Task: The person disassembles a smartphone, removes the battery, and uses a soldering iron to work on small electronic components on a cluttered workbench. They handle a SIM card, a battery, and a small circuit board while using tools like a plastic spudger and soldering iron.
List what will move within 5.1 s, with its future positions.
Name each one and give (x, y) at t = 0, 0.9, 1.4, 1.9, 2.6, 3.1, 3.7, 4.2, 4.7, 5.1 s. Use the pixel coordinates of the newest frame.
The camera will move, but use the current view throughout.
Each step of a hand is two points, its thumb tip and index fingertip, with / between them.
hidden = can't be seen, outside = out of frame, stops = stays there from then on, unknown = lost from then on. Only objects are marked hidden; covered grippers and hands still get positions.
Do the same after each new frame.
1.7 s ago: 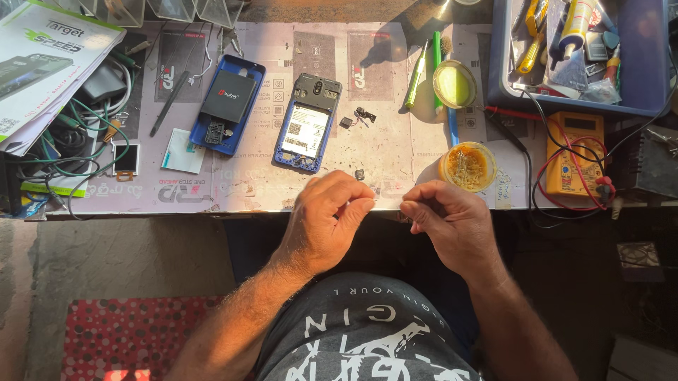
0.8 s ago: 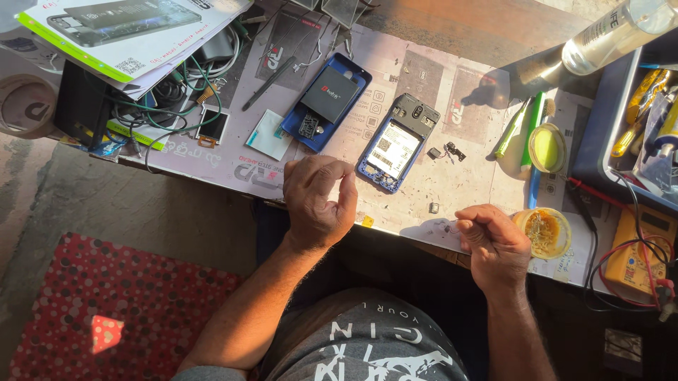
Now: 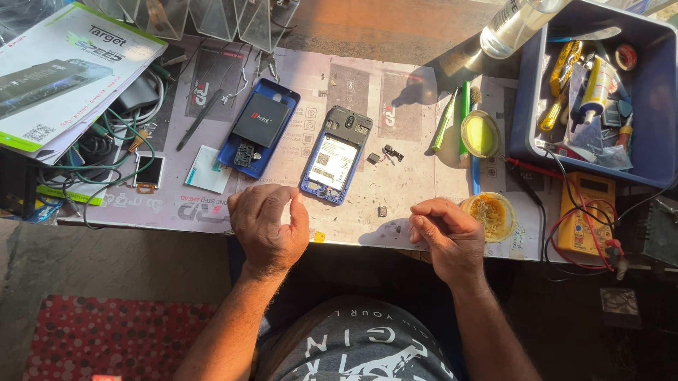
thin short wire: (406, 216) (403, 207) (400, 209) (404, 213) (410, 224) (407, 227) (406, 227) (405, 234) (400, 243) (389, 243)
left hand: (297, 193)/(295, 193) (357, 192)/(360, 179) (301, 182)/(300, 171) (314, 187)/(312, 180) (406, 232)/(408, 225) (403, 232)/(406, 230) (419, 262)/(403, 244) (404, 236)/(399, 236) (401, 253)/(406, 238) (387, 247)/(386, 241)
right hand: (414, 220)/(414, 212) (410, 215)/(412, 208) (407, 216)/(407, 206) (412, 217)/(410, 212) (412, 231)/(413, 229) (408, 235)/(409, 233) (420, 227)/(416, 221) (412, 238)/(410, 237) (407, 248)/(407, 252) (393, 249)/(393, 250)

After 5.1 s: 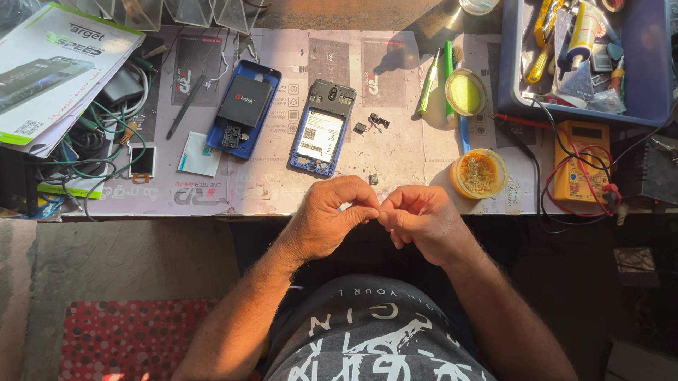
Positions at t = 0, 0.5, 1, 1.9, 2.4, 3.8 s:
thin short wire: (378, 212) (373, 201) (316, 176) (300, 160) (304, 160) (293, 162)
left hand: (376, 215)/(374, 209) (360, 204)/(358, 203) (311, 178)/(305, 178) (294, 160)/(289, 157) (296, 166)/(292, 161) (291, 165)/(285, 161)
right hand: (384, 218)/(385, 219) (389, 197)/(389, 193) (379, 188)/(379, 178) (337, 158)/(334, 148) (316, 159)/(313, 149) (366, 148)/(364, 131)

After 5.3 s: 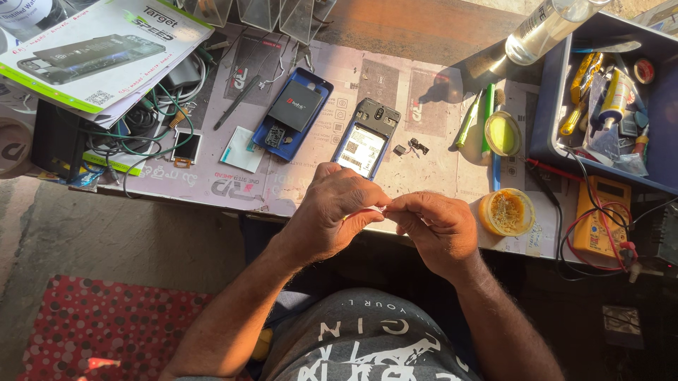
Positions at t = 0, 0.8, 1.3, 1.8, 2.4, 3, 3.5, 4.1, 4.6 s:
thin short wire: (385, 210) (386, 210) (386, 206) (423, 209) (458, 214) (444, 181) (427, 179) (424, 184) (421, 184)
small black flex circuit with wired speaker: (415, 146) (415, 146) (415, 146) (415, 146) (420, 145) (427, 165) (424, 168) stops
left hand: (384, 221)/(387, 202) (385, 217)/(380, 210) (386, 212)/(381, 208) (404, 167)/(404, 155) (416, 139)/(414, 145) (419, 167)/(420, 169) stops
right hand: (394, 216)/(391, 209) (389, 217)/(394, 195) (389, 208)/(393, 201) (430, 213)/(432, 211) (461, 218)/(468, 219) (453, 190)/(450, 187) (435, 189)/(434, 183) (436, 190)/(432, 191) (435, 186)/(427, 190)

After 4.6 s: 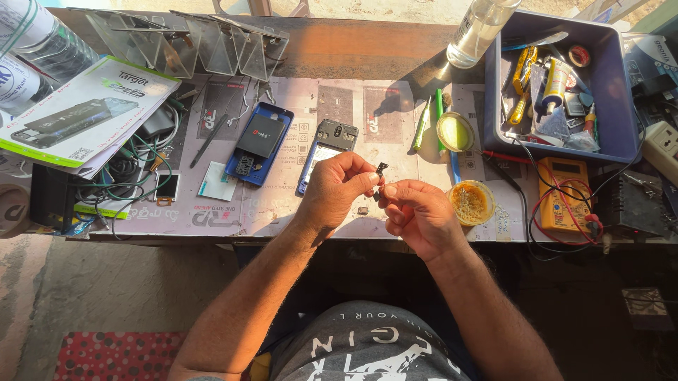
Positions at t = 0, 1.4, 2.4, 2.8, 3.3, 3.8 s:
thin short wire: (382, 187) (397, 194) (374, 205) (356, 211) (350, 217) (351, 216)
small black flex circuit with wired speaker: (380, 175) (380, 160) stops
left hand: (375, 176)/(375, 176) (396, 192)/(393, 193) (362, 203)/(358, 203) (342, 216)/(344, 195) (344, 220)/(344, 217) (347, 220)/(343, 220)
right hand: (395, 187)/(389, 192) (402, 202)/(399, 199) (396, 201)/(396, 200) (371, 212)/(370, 210) (362, 217)/(362, 216) (364, 218)/(361, 217)

